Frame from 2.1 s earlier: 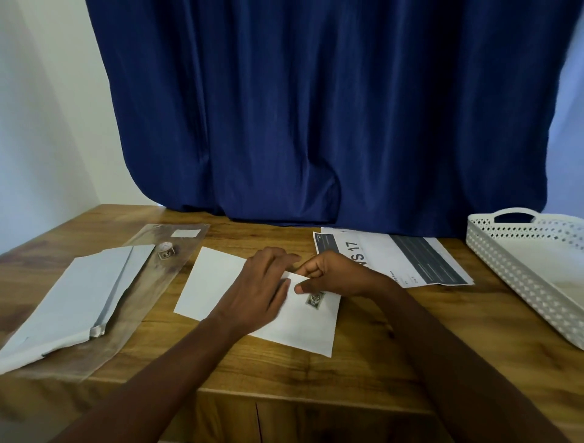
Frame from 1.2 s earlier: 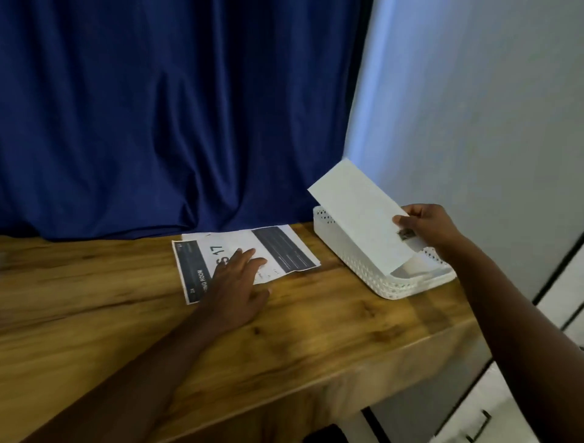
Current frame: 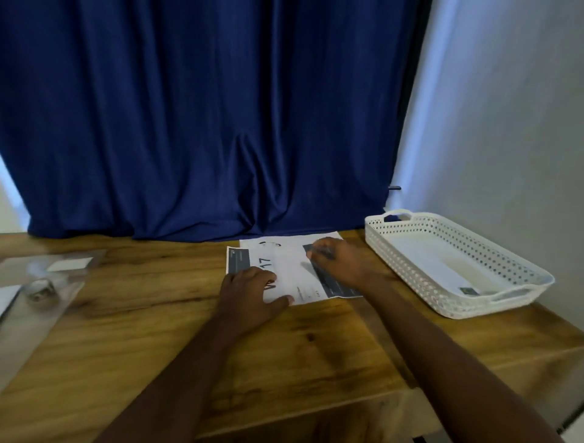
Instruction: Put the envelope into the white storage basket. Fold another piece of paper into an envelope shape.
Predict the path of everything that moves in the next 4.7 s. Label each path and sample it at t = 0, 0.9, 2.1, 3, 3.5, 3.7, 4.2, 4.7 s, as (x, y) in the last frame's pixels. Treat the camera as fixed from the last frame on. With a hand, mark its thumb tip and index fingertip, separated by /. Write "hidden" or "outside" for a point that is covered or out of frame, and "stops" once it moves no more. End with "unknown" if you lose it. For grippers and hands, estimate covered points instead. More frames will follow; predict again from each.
printed paper sheet with dark bands: (292, 272) (222, 303) (222, 304) (213, 305) (208, 298) (205, 289) (202, 281) (150, 292)
left hand: (292, 293)/(276, 276) (237, 293)/(230, 266) (224, 317)/(213, 288) (217, 290)/(215, 268) (221, 287)/(219, 267) (210, 280)/(209, 263) (206, 277)/(202, 262) (105, 223)/(125, 232)
right hand: (309, 252)/(314, 248) (247, 298)/(254, 279) (225, 305)/(229, 282) (266, 293)/(293, 286) (260, 272)/(276, 249) (265, 256)/(273, 253) (266, 229)/(254, 241) (187, 299)/(177, 304)

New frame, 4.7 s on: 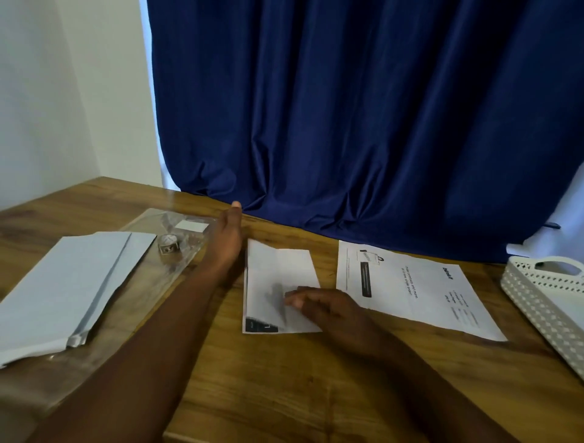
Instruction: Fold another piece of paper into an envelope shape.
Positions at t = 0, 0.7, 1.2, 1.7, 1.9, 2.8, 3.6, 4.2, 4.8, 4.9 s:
printed paper sheet with dark bands: (279, 289) (270, 287) (269, 269) (264, 268) (264, 267) (267, 264) (272, 262) (275, 263) (280, 259) (283, 258)
left hand: (237, 200)/(249, 211) (286, 275)/(282, 256) (271, 270)/(265, 239) (284, 278)/(269, 246) (285, 298)/(281, 265) (271, 290)/(276, 265) (255, 254)/(251, 233) (266, 269)/(266, 248) (272, 259)/(271, 259) (273, 251)/(270, 255)
right hand: (298, 299)/(283, 299) (285, 311)/(271, 291) (265, 262)/(266, 241) (286, 261)/(294, 246) (287, 259)/(294, 246) (280, 283)/(282, 272) (297, 256)/(305, 232) (268, 271)/(267, 249) (287, 262)/(291, 255) (287, 260)/(292, 258)

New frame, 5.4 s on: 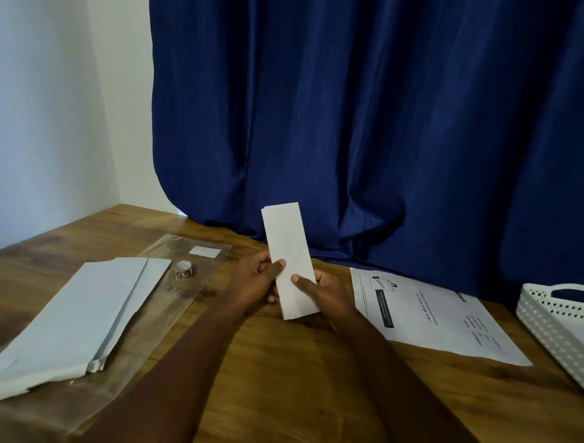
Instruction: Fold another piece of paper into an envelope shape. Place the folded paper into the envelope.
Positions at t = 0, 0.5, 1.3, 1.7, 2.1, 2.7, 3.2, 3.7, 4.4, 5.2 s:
printed paper sheet with dark bands: (290, 261) (307, 284) (305, 299) (300, 308) (305, 305) (308, 299) (411, 304) (401, 347) (397, 351) (401, 352)
plain white envelope: (73, 318) (73, 318) (73, 318) (80, 326) (79, 319) (189, 154) (349, 213) (316, 301) (306, 298) (315, 296)
left hand: (285, 259)/(285, 258) (298, 279)/(301, 271) (290, 279)/(290, 261) (126, 303)/(96, 291) (111, 304)/(80, 304) (153, 187)/(157, 189) (351, 252)/(348, 244) (350, 287)/(320, 215) (368, 345)/(367, 265) (360, 339)/(364, 265)
right hand: (293, 276)/(295, 271) (306, 281)/(320, 263) (304, 278)/(303, 274) (298, 290)/(297, 287) (304, 287)/(304, 283) (306, 284)/(294, 268) (402, 256)/(400, 272) (376, 300)/(384, 300) (371, 301)/(377, 305) (375, 299)/(385, 304)

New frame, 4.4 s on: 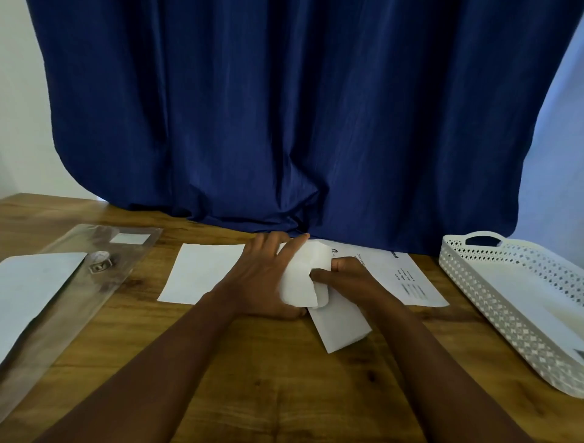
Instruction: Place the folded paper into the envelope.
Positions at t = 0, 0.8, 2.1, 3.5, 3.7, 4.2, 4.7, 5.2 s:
printed paper sheet with dark bands: (335, 312) (337, 313) (368, 300) (321, 257) (318, 258) hidden hidden hidden
plain white envelope: (242, 274) (251, 271) (236, 266) (230, 264) (231, 265) (255, 267) (256, 266) (242, 256)
left hand: (306, 311)/(303, 233) (299, 306)/(300, 234) (292, 298)/(285, 225) (288, 282)/(279, 221) (293, 286)/(281, 220) (316, 298)/(312, 230) (318, 298)/(316, 230) (313, 265)/(283, 205)
right hand: (309, 269)/(316, 272) (312, 266)/(322, 269) (346, 282)/(340, 274) (357, 253)/(368, 256) (349, 260)/(353, 268) (324, 277)/(318, 278) (322, 279)/(313, 277) (306, 252)/(313, 243)

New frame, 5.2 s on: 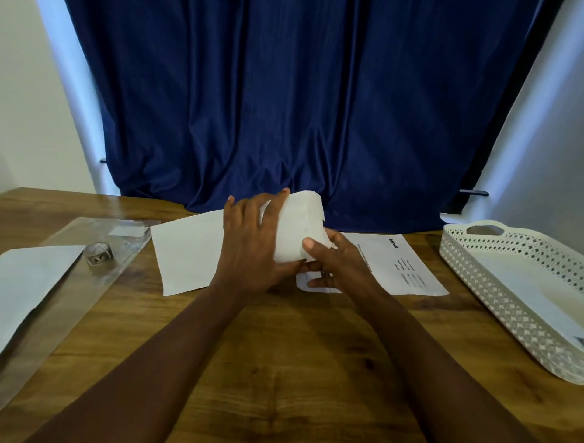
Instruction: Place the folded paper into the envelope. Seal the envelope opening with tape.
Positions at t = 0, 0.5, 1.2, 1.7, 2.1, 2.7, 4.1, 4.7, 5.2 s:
plain white envelope: (237, 245) (300, 265) (312, 337) (311, 346) (306, 351) (304, 351) (225, 303) (210, 326) (191, 333)
left hand: (310, 255)/(279, 194) (292, 224)/(252, 178) (285, 249)/(287, 245) (295, 258)/(296, 252) (304, 267)/(302, 253) (299, 261)/(302, 248) (174, 350)/(180, 324) (193, 346)/(192, 309) (193, 347)/(194, 299)
right hand: (302, 241)/(311, 232) (345, 232)/(345, 228) (314, 257)/(314, 240) (316, 246)/(318, 253) (306, 262)/(310, 271) (306, 260)/(315, 258) (286, 274)/(291, 281) (275, 289)/(274, 285) (238, 320)/(242, 279)

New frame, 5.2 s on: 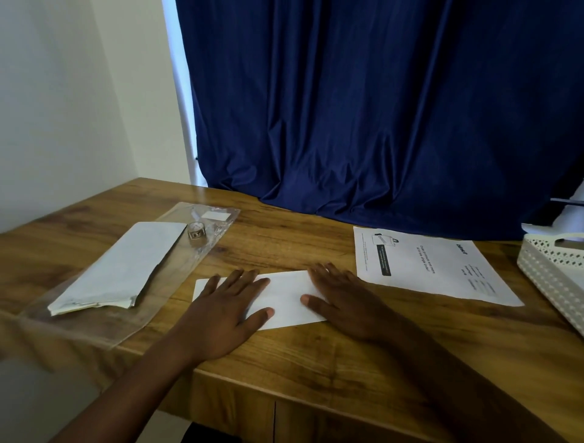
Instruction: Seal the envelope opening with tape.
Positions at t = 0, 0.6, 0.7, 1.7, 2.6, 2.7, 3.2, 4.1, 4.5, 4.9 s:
plain white envelope: (265, 301) (273, 302) (273, 302) (273, 302) (273, 302) (273, 302) (273, 302) (272, 299) (279, 304) (278, 304)
small patterned tape roll: (196, 232) (194, 230) (195, 231) (339, 242) (336, 249) (334, 246) (275, 218) (260, 233) stops
small piece of patterned tape: hidden hidden hidden hidden hidden (341, 251) (343, 250) (350, 257) (342, 275) (341, 294)
left hand: (268, 309)/(268, 274) (202, 241)/(202, 209) (202, 240)/(202, 212) (345, 252)/(339, 222) (342, 242)/(336, 236) (335, 238)/(332, 233) (276, 213)/(269, 199) (317, 262)/(311, 247) (320, 329)/(330, 299) (322, 335)/(332, 303)
right hand: (304, 295)/(307, 264) (327, 268)/(327, 246) (327, 265)/(327, 244) (349, 252)/(354, 241) (343, 257)/(343, 254) (342, 259)/(343, 255) (345, 251)/(349, 250) (352, 256)/(358, 255) (342, 267)/(342, 267) (336, 284)/(340, 287)

